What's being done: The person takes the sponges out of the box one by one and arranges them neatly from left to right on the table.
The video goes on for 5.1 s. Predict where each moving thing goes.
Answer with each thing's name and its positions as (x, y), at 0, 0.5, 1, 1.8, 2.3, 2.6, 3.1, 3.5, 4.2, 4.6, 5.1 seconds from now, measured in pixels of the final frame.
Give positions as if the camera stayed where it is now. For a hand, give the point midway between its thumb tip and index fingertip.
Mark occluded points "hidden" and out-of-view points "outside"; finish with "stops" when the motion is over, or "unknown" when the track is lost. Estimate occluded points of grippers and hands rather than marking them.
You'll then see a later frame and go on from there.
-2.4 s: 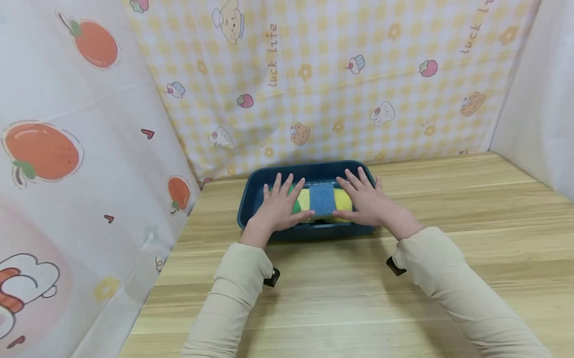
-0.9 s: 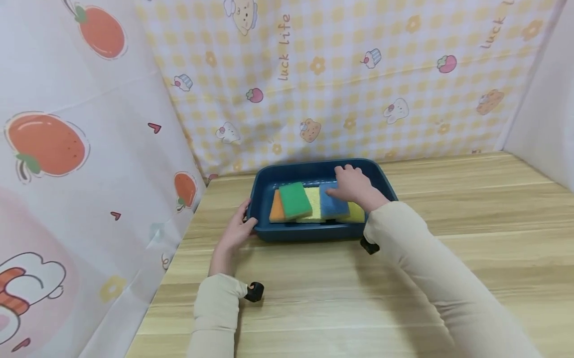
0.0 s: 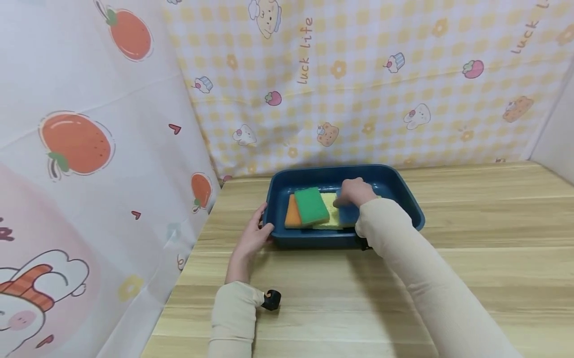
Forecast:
blue sponge: (348, 210) (344, 206) (326, 226) (309, 271) (308, 289) stops
right hand: (338, 199) (330, 190) (311, 205) (290, 248) (289, 268) (288, 272) (288, 272) (287, 272) (290, 264) (292, 239) (293, 193)

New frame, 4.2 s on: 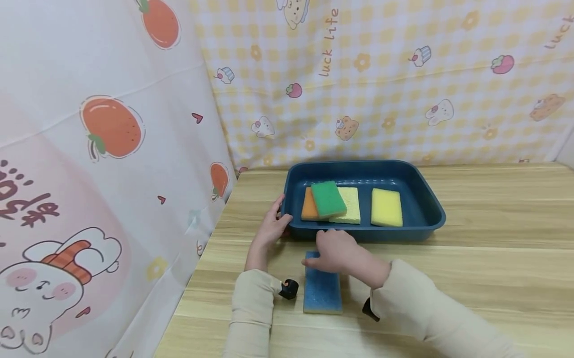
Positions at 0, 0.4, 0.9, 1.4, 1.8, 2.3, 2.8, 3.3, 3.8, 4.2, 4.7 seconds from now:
green sponge: (328, 199) (328, 199) (328, 199) (327, 201) (326, 202) (325, 202) (325, 202) (329, 198) (335, 199) (344, 208) (356, 229)
right hand: (309, 255) (312, 231) (313, 186) (316, 187) (316, 192) (314, 194) (316, 195) (319, 188) (325, 184) (335, 189) (347, 207)

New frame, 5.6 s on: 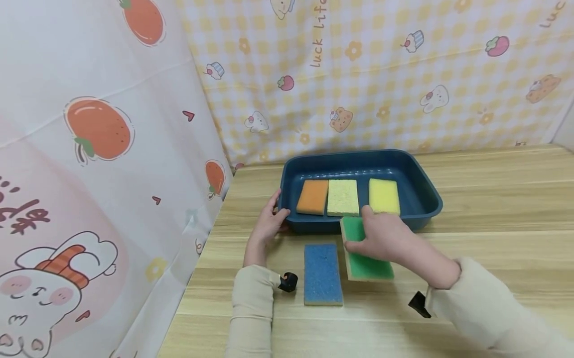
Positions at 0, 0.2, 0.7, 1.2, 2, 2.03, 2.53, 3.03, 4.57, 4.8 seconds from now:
green sponge: (365, 251) (366, 259) (363, 269) (363, 273) stops
right hand: (353, 233) (352, 240) (349, 253) (348, 257) (346, 260) (346, 260) (346, 254) (351, 221) unknown

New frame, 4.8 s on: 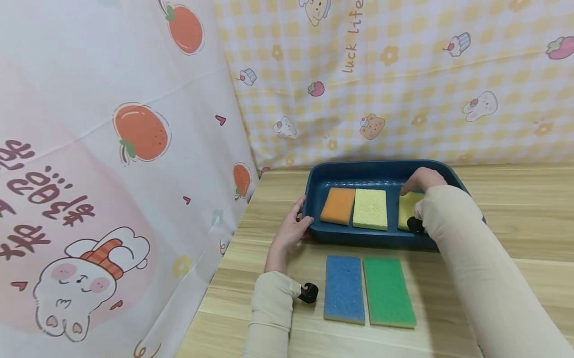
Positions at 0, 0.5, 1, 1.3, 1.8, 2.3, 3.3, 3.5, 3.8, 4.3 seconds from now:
bright yellow smooth sponge: (411, 209) (410, 211) (413, 206) (418, 199) (426, 199) (432, 224) (452, 282) (449, 291) (444, 297) (441, 300)
right hand: (405, 190) (406, 195) (406, 190) (410, 180) (410, 179) (414, 207) (426, 251) (424, 264) (422, 272) (419, 275)

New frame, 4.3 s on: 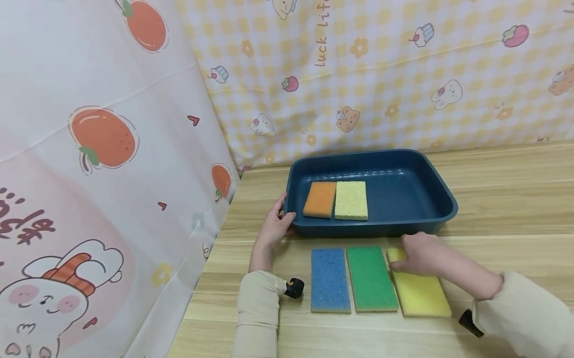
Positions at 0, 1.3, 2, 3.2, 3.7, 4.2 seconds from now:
right hand: (397, 262) (378, 218) (340, 184) unknown

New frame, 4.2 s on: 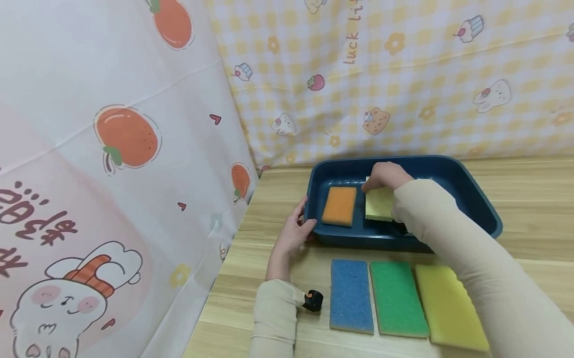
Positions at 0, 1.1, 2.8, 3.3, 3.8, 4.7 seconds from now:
pale yellow textured sponge: (381, 200) (444, 206) hidden (519, 317) (518, 311) (518, 311)
right hand: (368, 188) (420, 192) unknown

